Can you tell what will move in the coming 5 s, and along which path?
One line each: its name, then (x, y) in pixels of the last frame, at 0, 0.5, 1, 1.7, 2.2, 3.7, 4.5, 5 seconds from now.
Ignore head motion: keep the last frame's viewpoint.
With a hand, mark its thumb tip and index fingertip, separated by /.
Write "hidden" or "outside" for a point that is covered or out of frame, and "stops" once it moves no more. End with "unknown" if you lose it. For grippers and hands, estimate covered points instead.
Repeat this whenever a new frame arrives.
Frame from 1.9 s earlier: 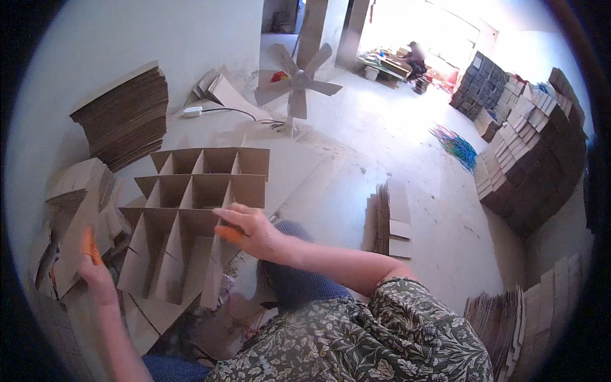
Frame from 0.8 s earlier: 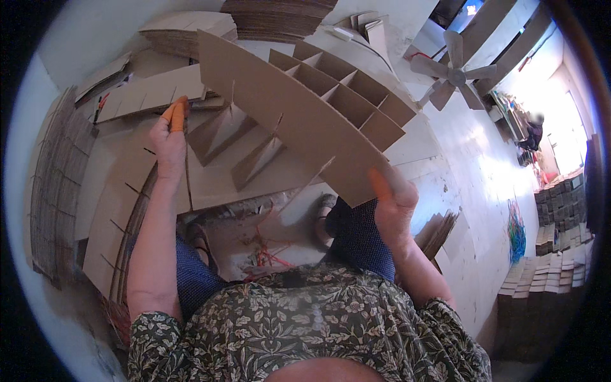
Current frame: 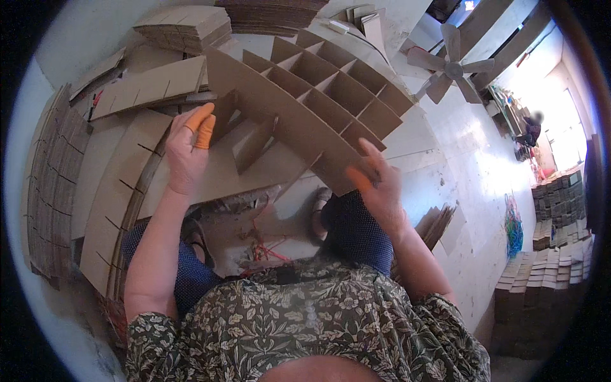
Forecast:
cardboard divider grid: (310, 105) (305, 112) (308, 108) (340, 127) (503, 203) (442, 250) stops
short slotted cardboard strip: (289, 117) (283, 128) (284, 124) hidden hidden hidden hidden hidden
left hand: (212, 119)/(210, 106) (253, 150)/(250, 140) (197, 114)/(193, 102) (295, 175)/(295, 149) (264, 171)/(260, 146) (259, 176)/(255, 152) (270, 184)/(272, 166) (189, 95)/(187, 77)
right hand: (352, 170)/(358, 145) (349, 180)/(335, 148) (343, 178)/(340, 148) (331, 166)/(343, 140) (482, 234)/(501, 214) (369, 250)/(375, 244) (341, 218)/(342, 205) (347, 210)/(349, 198)

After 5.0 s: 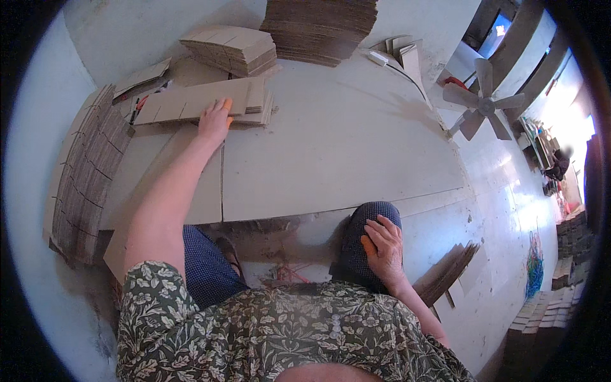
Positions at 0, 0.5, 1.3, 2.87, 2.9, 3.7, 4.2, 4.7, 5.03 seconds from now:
short slotted cardboard strip: (193, 102) (194, 102) (298, 180) (275, 178) (273, 179) (284, 164) (305, 178) (306, 175) (299, 174)
long slotted cardboard strip: hidden hidden (155, 203) (275, 270) (273, 271) (294, 280) (301, 274) (294, 275) (296, 277)
long slotted cardboard strip: hidden hidden hidden (177, 176) (175, 172) (235, 256) (270, 263) (265, 264) (271, 260)
long slotted cardboard strip: hidden hidden hidden hidden hidden (190, 238) (190, 238) (165, 197) (177, 208)
left hand: (229, 117)/(228, 100) (241, 94)/(242, 89) (187, 181)/(173, 175) (180, 176)/(173, 174) (179, 175)/(172, 173) (267, 189)/(268, 174) (249, 173)/(237, 153) (197, 182)/(195, 165) (204, 162)/(202, 156)
right hand: (365, 239)/(368, 228) (365, 238)/(367, 227) (346, 225)/(342, 217) (330, 206)/(316, 175) (332, 207)/(316, 177) (345, 210)/(333, 177) (357, 208)/(343, 178) (357, 214)/(342, 181) (360, 223)/(346, 191)

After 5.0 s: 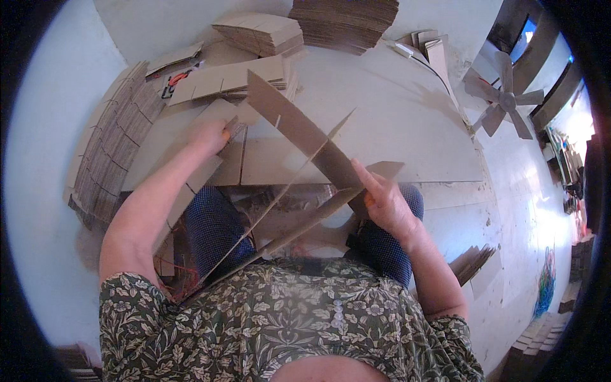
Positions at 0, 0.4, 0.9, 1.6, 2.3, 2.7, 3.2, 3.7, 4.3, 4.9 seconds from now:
short slotted cardboard strip: (310, 138) (308, 132) (341, 117) (365, 99) (384, 113) (384, 113) (384, 113) (384, 113) (384, 113) (385, 119)
long slotted cardboard strip: (296, 229) (300, 227) (315, 209) (321, 171) (326, 171) (330, 171) (330, 171) (330, 171) (360, 172) (345, 201)
long slotted cardboard strip: (272, 205) (272, 202) (289, 191) (312, 140) (319, 143) (326, 145) (326, 145) (326, 145) (326, 145) (306, 171)
long slotted cardboard strip: (196, 172) (212, 170) (260, 166) (293, 130) (283, 132) (276, 134) (276, 134) (276, 134) (276, 134) (289, 128)
short slotted cardboard strip: (224, 79) (224, 79) (224, 79) (207, 85) (346, 98) (392, 87) (379, 106) (367, 121) (362, 120) (371, 127)
left hand: (225, 133)/(224, 128) (251, 128)/(252, 126) (265, 102)/(259, 99) (246, 89)/(241, 87) (329, 154)/(339, 130) (263, 149)/(266, 145) (238, 145)/(238, 141) (234, 139)/(235, 131) (348, 165)/(345, 149) (328, 146)/(319, 139)
right hand: (369, 194)/(355, 158) (372, 193)/(357, 156) (395, 159)/(381, 130) (407, 129)/(397, 105) (399, 123)/(390, 117) (442, 157)/(438, 151) (418, 167)/(417, 165) (407, 172)/(405, 165) (394, 176)/(396, 167) (399, 192)/(396, 157)

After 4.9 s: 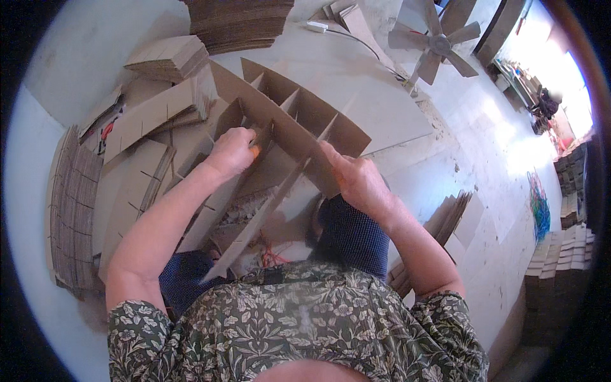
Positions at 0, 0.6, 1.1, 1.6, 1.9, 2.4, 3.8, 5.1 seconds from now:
short slotted cardboard strip: (307, 105) (307, 105) (310, 103) (298, 101) (300, 100) (295, 99) (309, 85) (287, 84)
long slotted cardboard strip: (272, 205) (274, 211) (272, 193) (280, 193) (280, 192) (274, 196) (290, 171) (244, 175)
long slotted cardboard strip: (229, 186) (228, 187) (229, 170) (234, 169) (240, 164) (232, 166) (253, 153) (228, 164)
long slotted cardboard strip: (205, 148) (212, 167) (211, 159) (200, 147) (207, 142) (202, 143) (217, 132) (199, 149)
short slotted cardboard strip: (277, 122) (280, 133) (280, 132) (271, 128) (270, 122) (268, 120) (293, 111) (274, 99)
short slotted cardboard strip: (151, 117) (151, 117) (151, 117) (151, 117) (151, 117) (151, 117) (150, 123) (243, 120)
left hand: (259, 150)/(249, 145) (227, 125)/(223, 122) (283, 79)/(275, 55) (214, 91)/(223, 78) (127, 163)/(139, 166) (161, 220)/(159, 212) (183, 116)/(180, 117) (169, 185)/(169, 177)
right hand: (341, 174)/(326, 141) (345, 173)/(327, 141) (331, 158)/(320, 127) (330, 156)/(334, 149) (325, 151)/(330, 152) (322, 147)/(326, 150) (347, 139)/(345, 134) (327, 146)/(327, 141)

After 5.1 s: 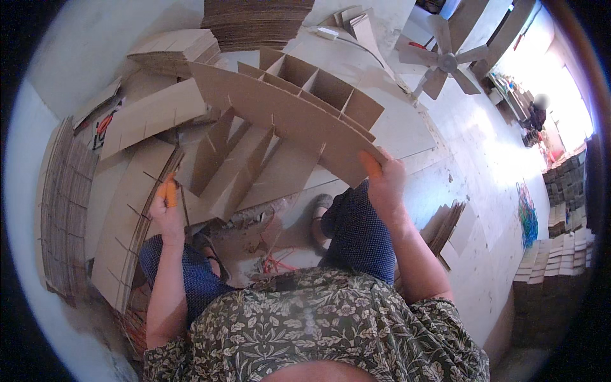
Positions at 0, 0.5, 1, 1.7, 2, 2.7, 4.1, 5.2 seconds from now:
short slotted cardboard strip: (323, 86) (323, 86) (327, 83) (325, 87) (320, 83) (344, 77) (336, 78) (342, 79)
long slotted cardboard strip: (286, 177) (286, 177) (302, 193) (300, 191) (309, 190) (322, 155) (309, 179) (313, 181)
long slotted cardboard strip: (243, 167) (243, 167) (264, 168) (256, 165) (260, 171) (275, 137) (257, 157) (278, 141)
long slotted cardboard strip: (212, 148) (212, 148) (229, 144) (221, 144) (217, 149) (232, 119) (215, 139) (231, 125)
short slotted cardboard strip: (305, 98) (305, 98) (312, 101) (309, 103) (304, 101) (325, 97) (320, 93) (326, 97)
short slotted cardboard strip: (284, 119) (287, 121) (293, 126) (283, 129) (281, 131) (297, 120) (298, 112) (307, 119)
short slotted cardboard strip: (153, 115) (153, 115) (153, 115) (153, 115) (153, 115) (156, 115) (277, 139) (269, 148)
left hand: (172, 186)/(172, 177) (186, 186)/(186, 181) (199, 185)/(192, 195) (192, 184)/(186, 191) (191, 185)/(187, 189) (188, 126)/(185, 108) (171, 124)/(177, 114) (209, 149)/(204, 147)
right hand: (362, 155)/(361, 149) (354, 168)/(354, 161) (360, 167)/(348, 137) (360, 168)/(343, 142) (359, 165)/(342, 139) (360, 156)/(347, 131) (360, 166)/(359, 158) (343, 188)/(327, 159)

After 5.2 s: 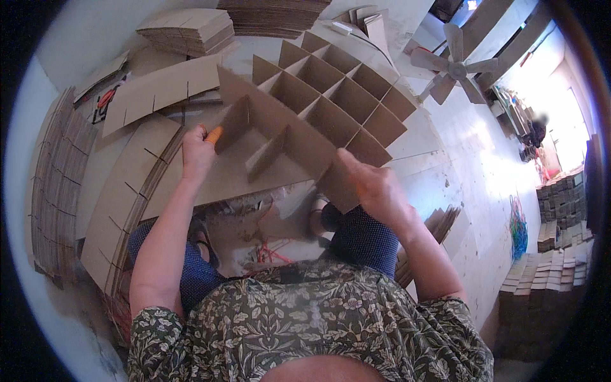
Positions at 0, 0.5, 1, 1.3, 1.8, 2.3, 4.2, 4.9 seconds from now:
long slotted cardboard strip: (325, 172) (351, 160) hidden hidden hidden hidden hidden hidden
long slotted cardboard strip: (291, 129) (317, 119) hidden hidden hidden hidden hidden hidden
long slotted cardboard strip: (243, 110) (286, 84) hidden hidden hidden hidden hidden hidden
short slotted cardboard strip: (288, 134) (304, 152) hidden hidden hidden hidden hidden hidden
cardboard divider grid: hidden hidden (413, 168) (527, 203) (464, 269) (450, 243) stops
short slotted cardboard strip: (160, 93) (160, 93) (160, 93) (160, 93) (160, 93) (160, 93) (216, 114) (223, 131)
long slotted cardboard strip: (122, 196) (122, 196) (122, 196) (122, 196) (122, 196) (122, 196) (121, 178) (221, 244)
left hand: (217, 132)/(212, 130) (243, 136)/(241, 126) (283, 179)/(281, 157) (269, 168)/(269, 153) (264, 176)/(268, 160) (228, 146)/(229, 131) (140, 151)/(134, 154) (252, 164)/(240, 161)
right hand: (354, 181)/(342, 150) (359, 147)/(375, 129) (408, 184)/(413, 164) (491, 237)/(502, 223) (417, 279)/(418, 277) (399, 275)/(399, 278) (296, 174)/(292, 167) (300, 177)/(302, 167)

